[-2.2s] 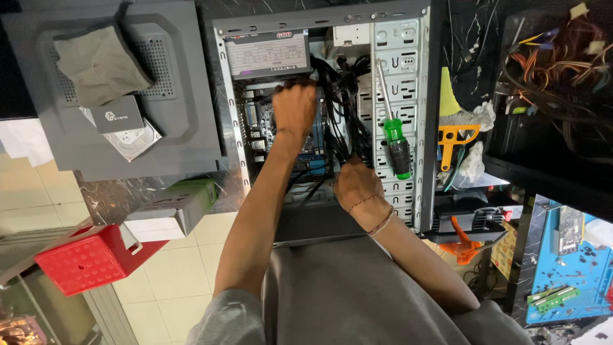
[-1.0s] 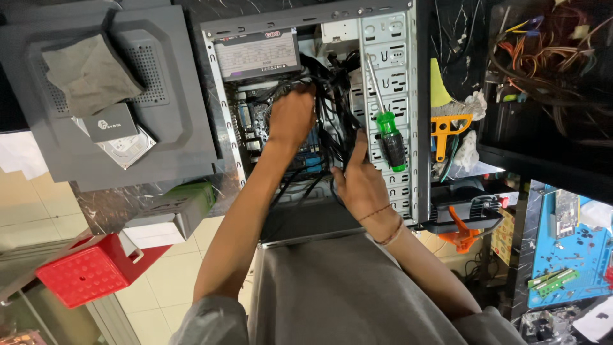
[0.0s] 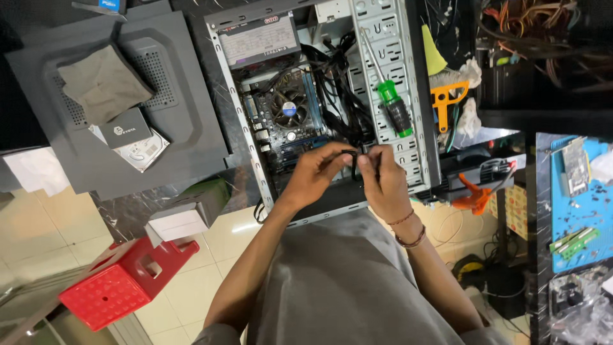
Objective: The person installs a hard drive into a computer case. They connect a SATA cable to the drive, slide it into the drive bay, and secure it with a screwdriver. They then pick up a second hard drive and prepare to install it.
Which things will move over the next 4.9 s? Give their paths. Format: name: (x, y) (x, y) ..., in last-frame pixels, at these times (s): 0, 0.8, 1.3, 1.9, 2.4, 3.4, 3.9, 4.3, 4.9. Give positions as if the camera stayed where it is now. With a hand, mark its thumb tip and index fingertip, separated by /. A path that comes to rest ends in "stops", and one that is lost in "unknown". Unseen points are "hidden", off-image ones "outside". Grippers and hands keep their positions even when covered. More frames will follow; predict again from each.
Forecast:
black 2.5-inch SSD: (125, 129) (125, 129) (125, 129) (125, 129) (125, 129) (111, 167) outside outside outside
black SATA power cable: (356, 159) (396, 175) stops
left hand: (346, 156)/(357, 150) (391, 186)/(396, 174) (379, 176)/(391, 181) (252, 255)/(264, 252) (94, 205)/(98, 203) (101, 178)/(92, 168) outside outside outside
right hand: (366, 159)/(367, 160) (429, 173)/(424, 169) (419, 180)/(415, 177) (316, 202)/(310, 201) (163, 166)/(162, 173) (133, 172)/(127, 154) (1, 230)/outside outside outside

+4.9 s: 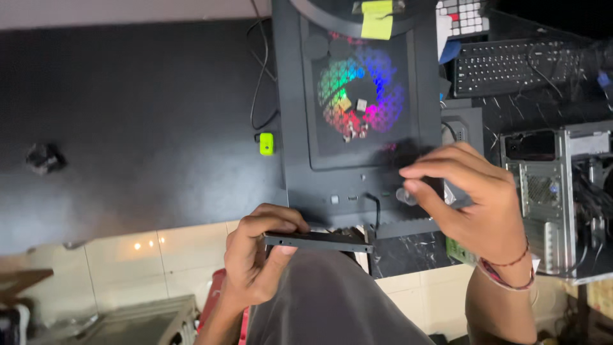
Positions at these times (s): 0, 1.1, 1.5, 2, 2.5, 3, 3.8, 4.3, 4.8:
black 2.5-inch SSD: (319, 242) (308, 186) (325, 225) outside outside outside outside outside outside
small silver screw: hidden (373, 142) (395, 168) (524, 314) outside outside outside outside hidden
left hand: (288, 243)/(287, 229) (282, 188)/(283, 181) (298, 226)/(296, 215) outside/(439, 327) outside outside outside (599, 214)/(609, 208) (606, 244)/outside
right hand: (407, 181)/(406, 174) (375, 147)/(382, 143) (387, 176)/(400, 168) (515, 316)/(536, 310) outside outside outside outside outside

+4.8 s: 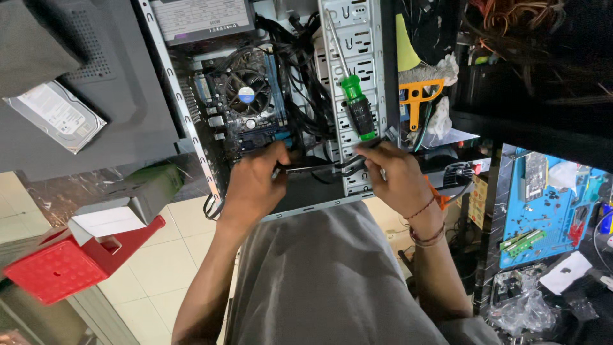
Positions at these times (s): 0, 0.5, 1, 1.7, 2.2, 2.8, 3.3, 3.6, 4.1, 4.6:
black 2.5-inch SSD: (305, 167) (300, 160) (304, 148) (327, 146) (336, 155) (334, 152) stops
black SATA power cable: (366, 147) (369, 152) (388, 121) (379, 121) (378, 120) (373, 121) (374, 124) (375, 123) (380, 120) (380, 120)
left hand: (283, 175)/(284, 163) (277, 169)/(278, 157) (287, 160)/(285, 149) (311, 153)/(315, 145) (325, 161)/(331, 150) (339, 158)/(338, 152) (337, 156)/(334, 150) (332, 157)/(332, 153) (339, 153)/(353, 141) (344, 155)/(354, 144)
right hand: (368, 162)/(353, 150) (369, 153)/(354, 151) (390, 116)/(381, 114) (386, 120)/(372, 108) (383, 121)/(371, 111) (380, 124)/(371, 111) (385, 135)/(381, 120) (385, 135)/(382, 121) (379, 152)/(381, 149) (379, 157)/(384, 154)

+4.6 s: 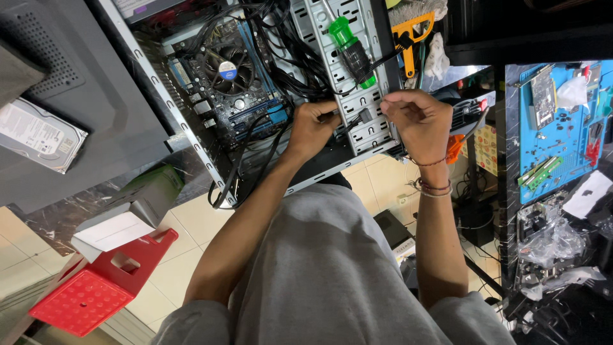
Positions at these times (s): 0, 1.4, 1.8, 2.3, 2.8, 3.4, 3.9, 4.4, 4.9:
black 2.5-inch SSD: (329, 115) (327, 115) (328, 115) (328, 115) (327, 113) (325, 113) (328, 116) (325, 108) (318, 104)
small silver screw: (383, 101) (391, 97) (391, 95) (391, 95) (391, 95) (390, 95) (390, 95) (386, 93) (371, 77)
left hand: (343, 113)/(352, 98) (343, 115)/(343, 100) (342, 114)/(342, 98) (341, 112)/(342, 96) (342, 111)/(345, 94) (338, 114)/(341, 97) (344, 115)/(348, 98) (340, 105)/(341, 91) (332, 103)/(332, 85)
right hand: (383, 103)/(388, 98) (395, 101)/(396, 95) (395, 101)/(397, 92) (394, 101)/(396, 92) (394, 101)/(396, 93) (394, 101)/(396, 94) (393, 102)/(395, 94) (388, 95)/(389, 91) (373, 77)/(380, 80)

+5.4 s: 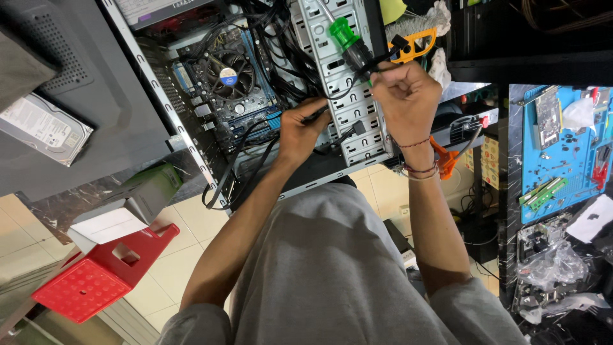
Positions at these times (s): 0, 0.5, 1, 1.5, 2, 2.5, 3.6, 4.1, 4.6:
black 2.5-inch SSD: (316, 114) (317, 116) (325, 127) (328, 136) (328, 134) (328, 135) (328, 137) (326, 136) (323, 135)
small silver screw: (373, 79) (370, 82) (380, 99) (398, 119) (361, 149) (365, 153) stops
left hand: (332, 112)/(334, 96) (332, 114)/(335, 98) (346, 130)/(348, 120) (344, 142)/(340, 133) (347, 140)/(339, 132) (348, 139)/(338, 129) (347, 143)/(339, 131) (344, 142)/(338, 132) (340, 141)/(334, 132)
right hand: (373, 77)/(379, 83) (374, 82)/(376, 84) (383, 98)/(384, 99) (402, 116)/(407, 119) (356, 149)/(364, 151) (363, 154)/(369, 160) stops

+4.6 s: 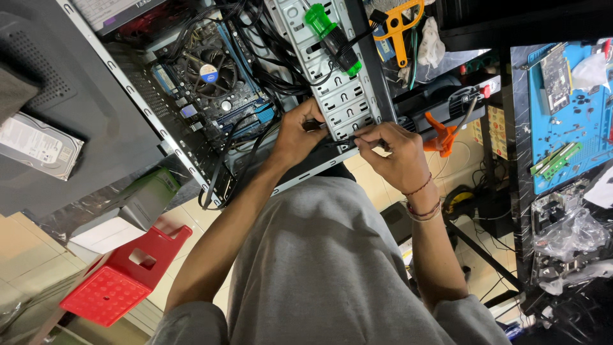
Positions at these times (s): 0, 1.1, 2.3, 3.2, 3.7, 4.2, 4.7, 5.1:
small silver screw: (356, 138) (357, 139) (358, 139) (357, 136) (357, 135) (357, 137) (357, 137) (364, 128)
left hand: (331, 129)/(322, 120) (319, 133)/(318, 124) (327, 133)/(322, 122) (335, 133)/(343, 116) (334, 139)/(345, 122) (338, 136)/(344, 122) (331, 130)/(337, 114) (332, 128)/(340, 113)
right hand: (355, 141)/(362, 143) (354, 142)/(362, 143) (355, 141)/(363, 144) (354, 140)/(363, 139) (355, 137)/(362, 139) (357, 140)/(363, 140) (357, 140)/(364, 139) (363, 129)/(369, 128)

